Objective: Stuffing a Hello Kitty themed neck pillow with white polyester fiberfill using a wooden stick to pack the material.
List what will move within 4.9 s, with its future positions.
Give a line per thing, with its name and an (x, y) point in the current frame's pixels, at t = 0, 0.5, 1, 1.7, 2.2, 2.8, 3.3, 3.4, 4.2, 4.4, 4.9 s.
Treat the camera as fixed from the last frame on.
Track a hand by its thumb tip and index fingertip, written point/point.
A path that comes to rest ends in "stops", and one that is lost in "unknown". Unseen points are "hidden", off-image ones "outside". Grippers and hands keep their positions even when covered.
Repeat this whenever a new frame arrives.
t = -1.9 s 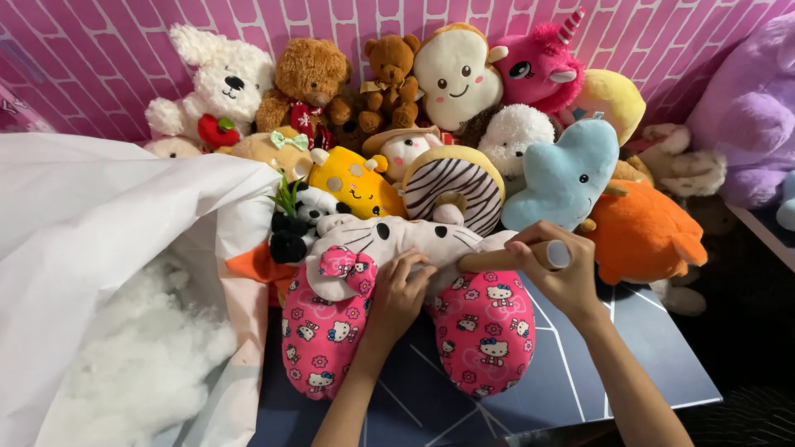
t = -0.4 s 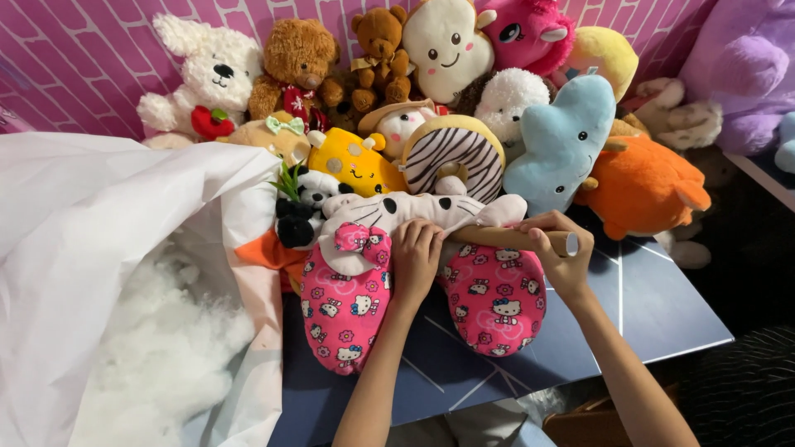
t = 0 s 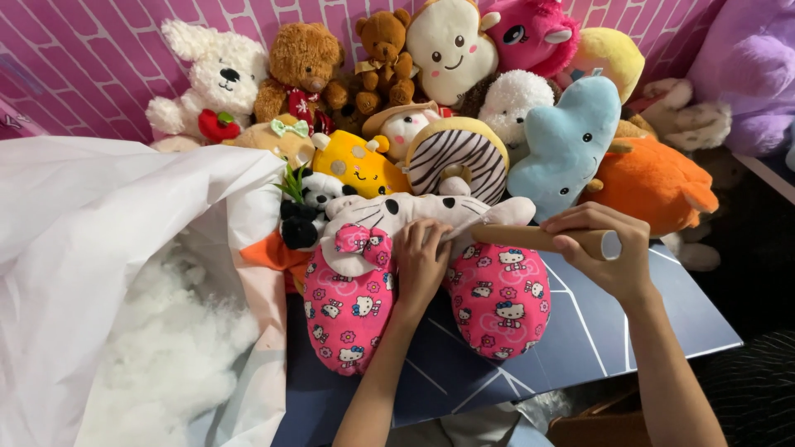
brown wooden stick: (542, 238) (503, 221) (486, 206) (502, 210) (498, 233) (499, 241) (504, 234) (491, 236) (485, 234) (492, 235) (488, 228)
right hand: (548, 236)/(547, 230) (494, 206)/(505, 225) (467, 181)/(479, 215) (513, 187)/(510, 216) (525, 228)/(513, 245) (519, 252)/(504, 258) (559, 224)/(539, 241) (523, 236)/(508, 247) (501, 234)/(490, 245) (513, 233)/(501, 245) (504, 217)/(494, 233)

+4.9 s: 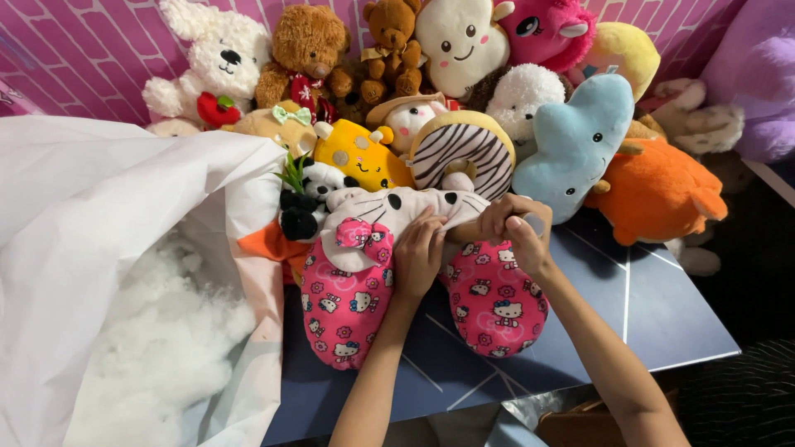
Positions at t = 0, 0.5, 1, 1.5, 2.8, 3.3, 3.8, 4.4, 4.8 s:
brown wooden stick: (493, 228) (525, 236) (541, 241) (529, 242) (513, 231) (502, 240) (504, 241) (471, 252) (461, 248)
left hand: (444, 227)/(444, 231) (472, 222)/(474, 221) (467, 222)/(467, 224) (470, 225)/(468, 227) (463, 225)/(461, 230) (461, 224)/(460, 227) (454, 226)/(454, 220) (417, 249)/(417, 243) (410, 251)/(412, 242)
right hand: (510, 218)/(499, 233) (532, 243)/(524, 252) (577, 253)/(553, 259) (552, 251)/(535, 256) (548, 214)/(530, 232) (534, 221)/(516, 240) (544, 223)/(522, 239) (490, 245)/(481, 259) (460, 235)/(459, 252)

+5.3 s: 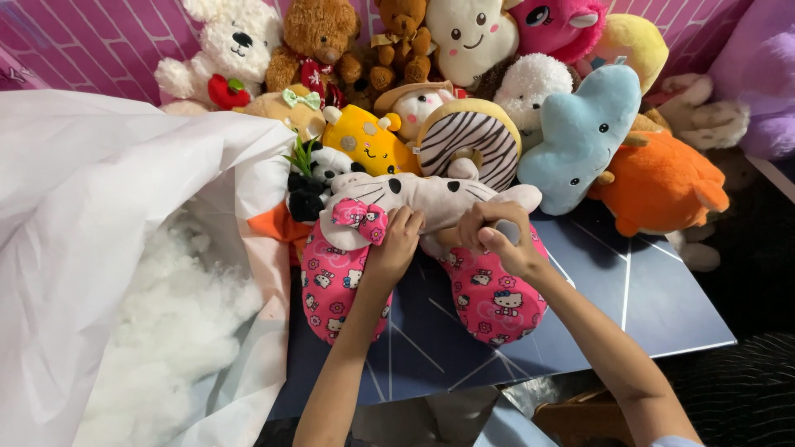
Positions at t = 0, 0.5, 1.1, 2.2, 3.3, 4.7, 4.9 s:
brown wooden stick: (475, 235) (466, 237) (480, 230) (468, 243) (470, 220) (593, 233) (629, 232)
left hand: (413, 236)/(417, 230) (425, 246)/(422, 230) (415, 208)/(415, 205) (412, 228)/(419, 216) (422, 231)/(423, 237) (421, 258)/(437, 251) (422, 257)/(439, 241)
right hand: (472, 231)/(470, 249) (462, 235)/(466, 257) (485, 231)/(485, 251) (465, 235)/(474, 259) (475, 210)/(476, 229) (675, 235)/(638, 246) (745, 244)/(687, 247)

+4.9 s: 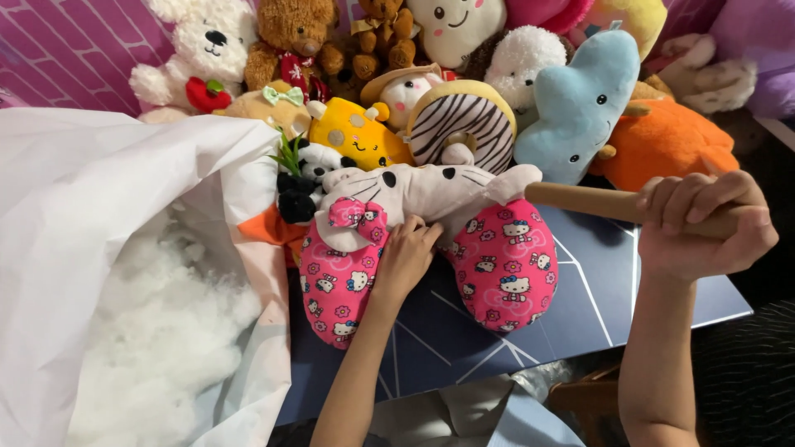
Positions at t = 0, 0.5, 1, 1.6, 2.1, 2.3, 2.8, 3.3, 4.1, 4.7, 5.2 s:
pink Hello Kitty neck pillow: (421, 196) (423, 195) (426, 196) (425, 205) (417, 201) (422, 201) (441, 189) (440, 186) (432, 193) (426, 198) (426, 196)
brown wooden stick: (634, 207) (571, 227) (569, 239) stops
left hand: (423, 246)/(439, 228) (429, 246)/(442, 239) (431, 239)/(433, 223) (304, 268)/(290, 250) (391, 229)/(354, 193) (379, 233)/(350, 205) (395, 212)/(366, 191) (386, 215)/(365, 186) (394, 210)/(399, 193) (445, 252)/(440, 243) (445, 248)/(443, 248)
right hand: (761, 210)/(698, 217) (561, 256)/(559, 231) (568, 261)/(573, 228) (568, 244)/(575, 206) (441, 209)/(431, 179) (453, 210)/(453, 187) (479, 200)/(488, 194) (478, 210)/(478, 185) (489, 212)/(495, 180) (481, 215)/(484, 190) (471, 212)/(477, 211)

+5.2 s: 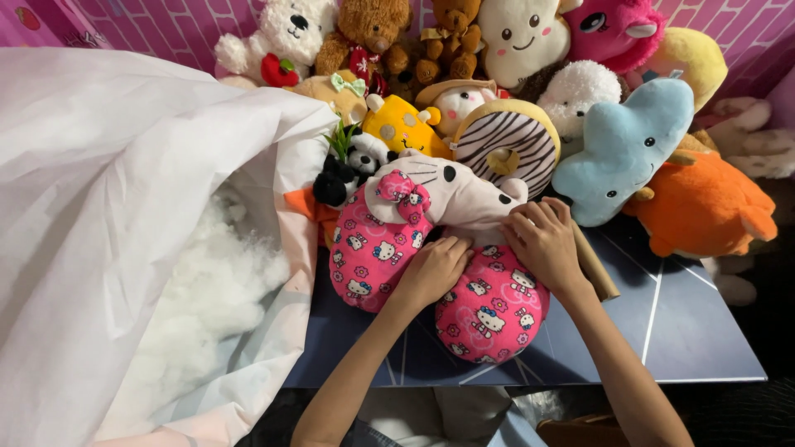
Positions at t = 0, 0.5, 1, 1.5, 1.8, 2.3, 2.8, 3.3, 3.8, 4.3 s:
left hand: (471, 254)/(468, 254) (472, 250)/(466, 236) (435, 225)/(437, 207) (437, 229)/(438, 208) (438, 229)/(439, 208) (440, 230)/(440, 210) (443, 231)/(441, 211) (443, 230)/(441, 212) (441, 233)/(440, 215) (429, 239)/(433, 236)
right hand: (503, 225)/(509, 225) (501, 225)/(508, 226) (551, 203)/(530, 183) (548, 213)/(553, 239) (525, 247)/(540, 229) (546, 236)/(538, 225) (540, 245)/(552, 212) (535, 246)/(544, 235) (535, 249)/(538, 237) (501, 238)/(503, 224)

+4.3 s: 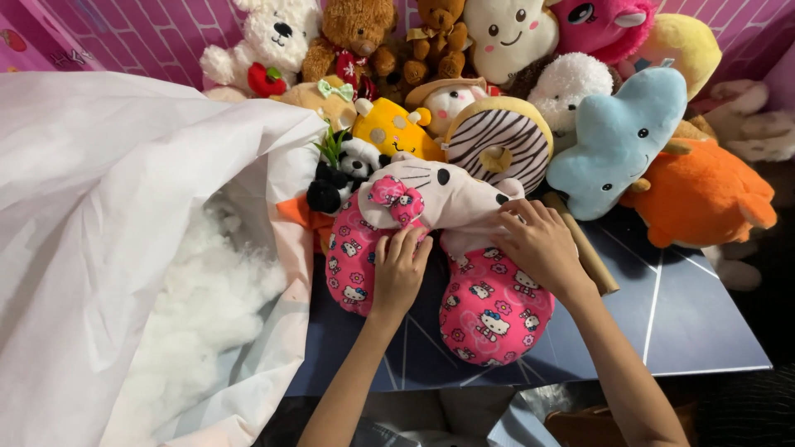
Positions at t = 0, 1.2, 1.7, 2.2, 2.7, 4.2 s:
left hand: (425, 243)/(429, 240) (451, 222)/(450, 225) (449, 228)/(449, 217) (454, 232)/(457, 213) (452, 224)/(454, 215) (374, 264)/(380, 246)
right hand: (497, 239)/(499, 225) (487, 236)/(494, 225) (494, 220)/(496, 215) (497, 226)/(499, 214) (492, 229)/(494, 218) (510, 219)/(504, 211)

